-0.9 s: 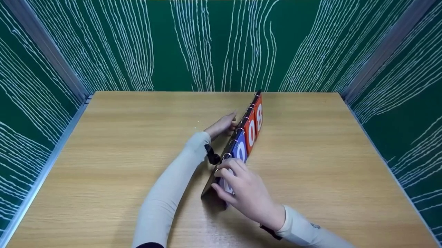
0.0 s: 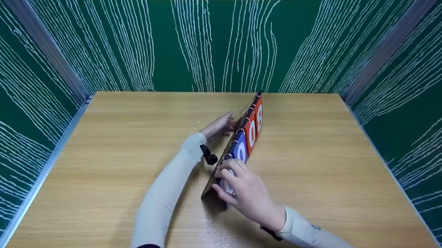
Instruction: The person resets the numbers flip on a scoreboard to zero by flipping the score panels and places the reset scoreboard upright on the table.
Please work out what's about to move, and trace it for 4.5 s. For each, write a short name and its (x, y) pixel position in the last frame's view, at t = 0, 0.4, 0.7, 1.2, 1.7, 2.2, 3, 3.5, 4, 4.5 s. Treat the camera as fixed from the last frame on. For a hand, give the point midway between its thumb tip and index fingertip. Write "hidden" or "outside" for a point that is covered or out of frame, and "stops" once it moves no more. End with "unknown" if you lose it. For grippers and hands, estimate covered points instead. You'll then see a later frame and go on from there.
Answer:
red number flip card: (244, 110) (245, 109) (244, 108) (240, 105) (237, 98) (237, 89) (248, 79) (262, 74) (259, 116) (259, 116)
left hand: (242, 114) (243, 113) (240, 112) (232, 105) (221, 94) (217, 82) (247, 83) (260, 91) (266, 106) unknown

